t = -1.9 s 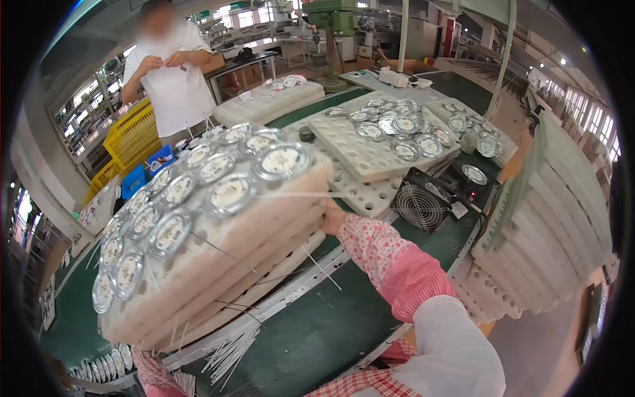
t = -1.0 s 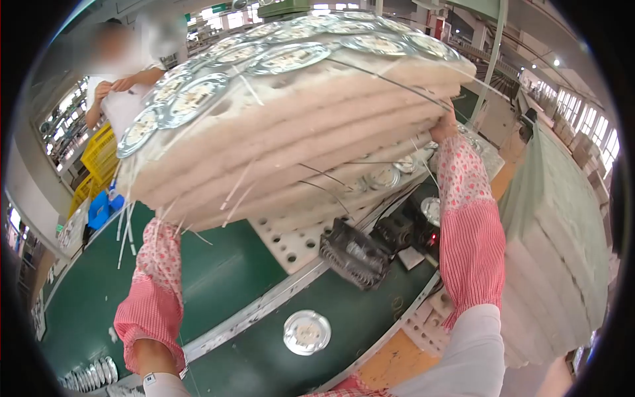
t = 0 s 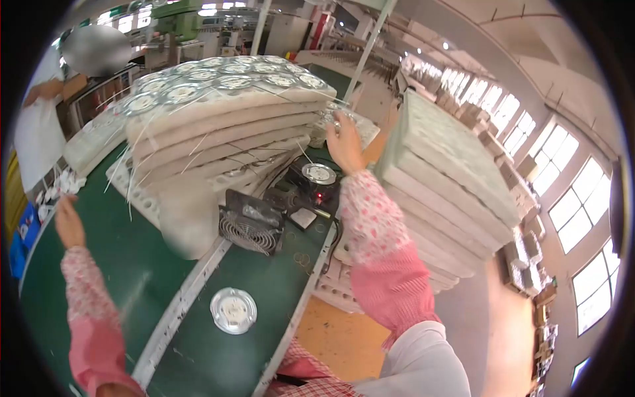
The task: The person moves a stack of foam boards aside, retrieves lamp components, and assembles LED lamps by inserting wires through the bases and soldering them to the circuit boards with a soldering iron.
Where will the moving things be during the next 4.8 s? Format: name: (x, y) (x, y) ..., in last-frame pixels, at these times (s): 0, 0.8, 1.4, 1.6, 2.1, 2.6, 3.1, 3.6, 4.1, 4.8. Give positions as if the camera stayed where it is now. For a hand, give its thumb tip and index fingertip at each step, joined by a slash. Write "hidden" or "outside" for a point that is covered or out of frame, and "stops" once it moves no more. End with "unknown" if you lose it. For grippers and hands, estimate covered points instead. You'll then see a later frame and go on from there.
empty perforated foam board: hidden hidden (39, 272) (79, 314) (107, 293) stops
right hand: (328, 124)/(336, 112) (459, 48)/(460, 19) (97, 341)/(72, 331) (125, 328)/(101, 330) outside (330, 279)/(325, 266) (312, 192)/(305, 194) (339, 215)/(338, 204) (379, 242)/(376, 223) (248, 318)/(233, 315)

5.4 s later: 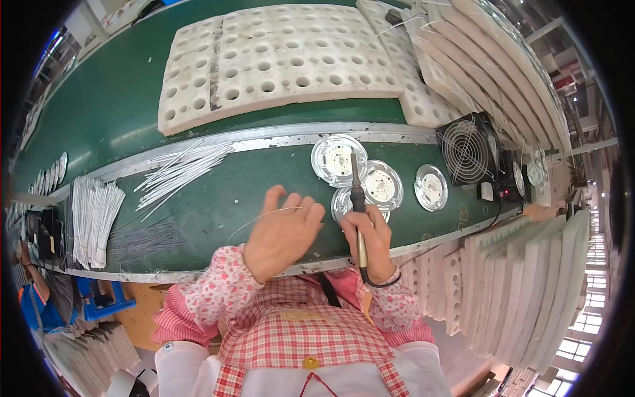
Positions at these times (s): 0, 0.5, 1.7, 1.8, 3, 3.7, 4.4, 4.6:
soldering iron: (359, 213) (331, 200) (380, 185) (366, 180) (329, 213) (328, 222) (323, 208) (336, 211)
thin silver solder wire: (273, 211) (261, 203) hidden hidden (227, 201) (227, 216) (226, 194) (209, 198)
round silver LED lamp base: (339, 160) (339, 160) (360, 177) (350, 179) (312, 215) (311, 227) (293, 211) (293, 212)
left hand: (317, 228)/(316, 218) (302, 230)/(297, 223) (155, 137)/(176, 150) (128, 198)/(140, 205) (293, 220)/(298, 211) (290, 229)/(296, 220) (288, 204)/(276, 197) (265, 202)/(259, 203)
right hand: (340, 225)/(346, 215) (312, 218)/(313, 204) (347, 200)/(375, 162) (337, 201)/(360, 164) (331, 239)/(317, 190) (312, 250)/(315, 199) (290, 236)/(313, 193) (311, 227)/(323, 198)

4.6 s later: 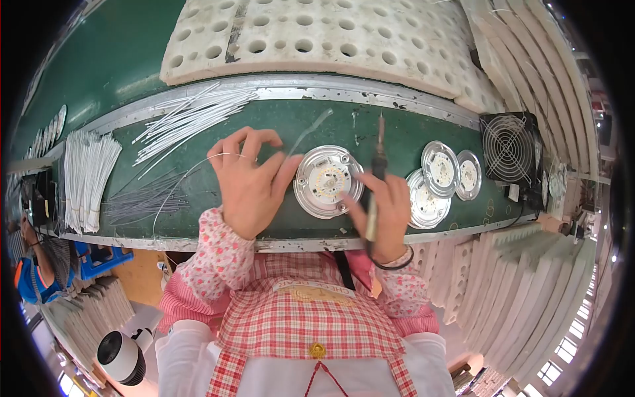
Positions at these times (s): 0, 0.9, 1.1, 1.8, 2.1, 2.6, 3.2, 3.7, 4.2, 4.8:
soldering iron: (376, 187) (393, 209) (391, 205) (361, 195) (378, 234) (393, 195) (379, 178) (370, 186) (390, 235) (382, 222)
thin silver solder wire: (223, 155) (254, 165) (247, 170) (225, 143) (180, 97) (254, 153) (249, 150) (244, 146) (236, 171) (247, 172)
round silver LED lamp base: (328, 182) (328, 182) (328, 182) (333, 195) (345, 227) (357, 172) (342, 186) (335, 180) (325, 186) (325, 186)
grey lead wire: hidden hidden hidden hidden (279, 183) (272, 127) (302, 119) (304, 116) (316, 120) (316, 120)
white lead wire: hidden hidden hidden hidden (216, 105) (255, 182) (249, 186) (239, 190) (232, 176) (232, 176)
left hand: (295, 166)/(286, 166) (324, 193)/(315, 197) (312, 190)/(321, 178) (281, 152)/(289, 131) (234, 99)/(232, 94) (338, 178)/(342, 171) (326, 185)/(330, 175) (339, 179)/(318, 169) (308, 199)/(300, 202) (313, 195)/(306, 196)
right hand: (344, 201)/(365, 169) (386, 205)/(374, 196) (392, 201)/(377, 192) (324, 229)/(354, 177) (360, 246)/(368, 223) (369, 190)/(382, 168) (330, 226)/(369, 144) (324, 208)/(369, 154) (376, 225)/(374, 210) (380, 220)/(367, 212)

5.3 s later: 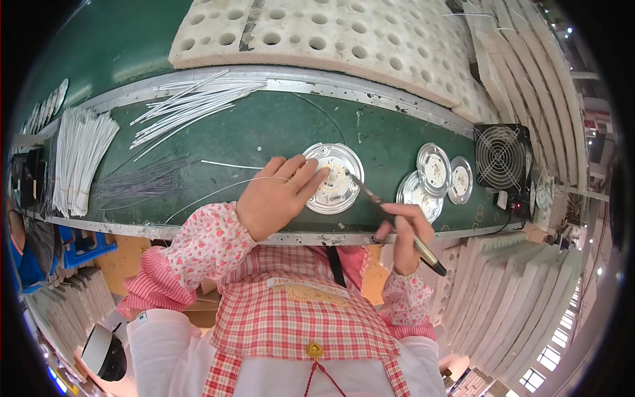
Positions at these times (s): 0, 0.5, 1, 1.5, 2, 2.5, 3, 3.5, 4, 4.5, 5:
soldering iron: (396, 222) (450, 181) (407, 191) (376, 190) (391, 199) (385, 197) (387, 189) (385, 197) (365, 195) (387, 225) (388, 219)
thin silver solder wire: (248, 181) (242, 171) (254, 96) (125, 114) (149, 151) (254, 167) (271, 171) (272, 168) (267, 158) (253, 177) (264, 172)
round silver LED lamp base: (330, 179) (332, 179) (348, 107) stops
round silver LED lamp base: (434, 169) (435, 167) (382, 187) (354, 195) (364, 203) (359, 205) (365, 200) (355, 197) (336, 188) (332, 182) (332, 182)
white lead wire: (241, 166) (237, 166) (269, 156) (296, 149) stops
grey lead wire: hidden hidden hidden hidden hidden (232, 199) (337, 193) hidden hidden hidden (222, 200)
left hand: (300, 194)/(327, 170) (306, 196)/(328, 161) (323, 100)/(311, 71) (180, 121)/(178, 114) (194, 159)/(194, 149) (328, 197)/(337, 187) (346, 196)/(352, 188) (341, 196)/(344, 186) (338, 192)/(325, 172) (312, 201)/(302, 200) (319, 198)/(303, 200)
right hand: (403, 216)/(388, 207) (423, 181)/(458, 150) (367, 207)/(409, 162) (346, 221)/(373, 165) (343, 230)/(386, 176) (345, 243)/(384, 167) (381, 233)/(386, 160) (318, 230)/(384, 172) (312, 211)/(366, 168) (380, 220)/(375, 209) (383, 210)/(371, 203)

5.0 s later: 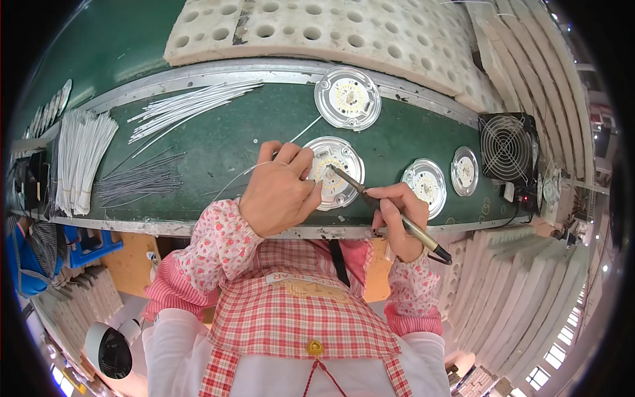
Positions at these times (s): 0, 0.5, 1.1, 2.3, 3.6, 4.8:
soldering iron: (389, 210) (386, 213) (361, 202) (397, 198) (375, 195) (377, 223)
thin silver solder wire: (260, 165) (257, 180) (208, 116) (272, 159) (248, 161) (254, 185)
round silver LED lamp base: (330, 173) (330, 173) (334, 196) (362, 169) (326, 181) (327, 180)
grey lead wire: (220, 194) (220, 194) hidden (293, 116) (314, 106) (305, 97)
white lead wire: hidden hidden hidden (251, 172) (224, 171) (272, 162)
left hand: (316, 190)/(301, 193) (300, 188)/(324, 168) (259, 126)/(263, 106) (341, 177)/(350, 169) (310, 184)/(303, 187) (297, 194)/(324, 171)
right hand: (383, 202)/(370, 194) (388, 203)/(374, 196) (323, 229)/(353, 183) (375, 189)/(389, 170) (346, 203)/(369, 175) (382, 221)/(369, 208)

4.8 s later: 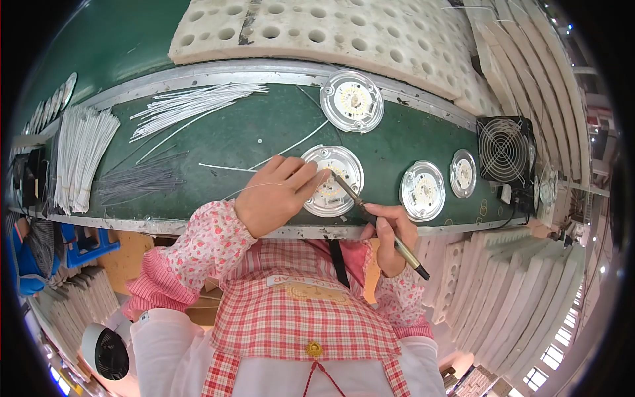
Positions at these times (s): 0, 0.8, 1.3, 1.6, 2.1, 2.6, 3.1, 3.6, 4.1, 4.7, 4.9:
soldering iron: (379, 222) (434, 200) (406, 213) (409, 211) (416, 208) (406, 207) (381, 157) (373, 180) (356, 190) (371, 229) (371, 229)
thin silver solder wire: (258, 185) (317, 132) (130, 166) (167, 147) (303, 165) (308, 177) (279, 148) (262, 166) (248, 166) (261, 157) (262, 157)
round silver LED lamp base: (330, 181) (369, 128) (361, 129) stops
round silver LED lamp base: (423, 191) (417, 183) (379, 199) (382, 199) (392, 184) (385, 179) (353, 174) (339, 187) (320, 182) stops
grey lead wire: hidden hidden (175, 160) (217, 145) (362, 182) (368, 185) (322, 172) hidden hidden hidden hidden
left hand: (301, 194)/(328, 171) (360, 165)/(353, 132) (175, 164)/(174, 157) (226, 147)/(224, 139) (358, 187)/(360, 182) (367, 187)/(374, 182) (335, 175)/(341, 164) (334, 190)/(328, 180) (306, 184)/(298, 180) (311, 193)/(293, 194) (312, 193)/(293, 193)
right hand: (384, 220)/(372, 208) (401, 205)/(440, 167) (376, 224)/(402, 187) (372, 219)/(404, 196) (395, 204)/(405, 195) (373, 203)/(394, 192) (333, 214)/(380, 135) (311, 214)/(373, 158) (327, 207)/(353, 178) (367, 222)/(360, 209) (365, 221)/(357, 210)

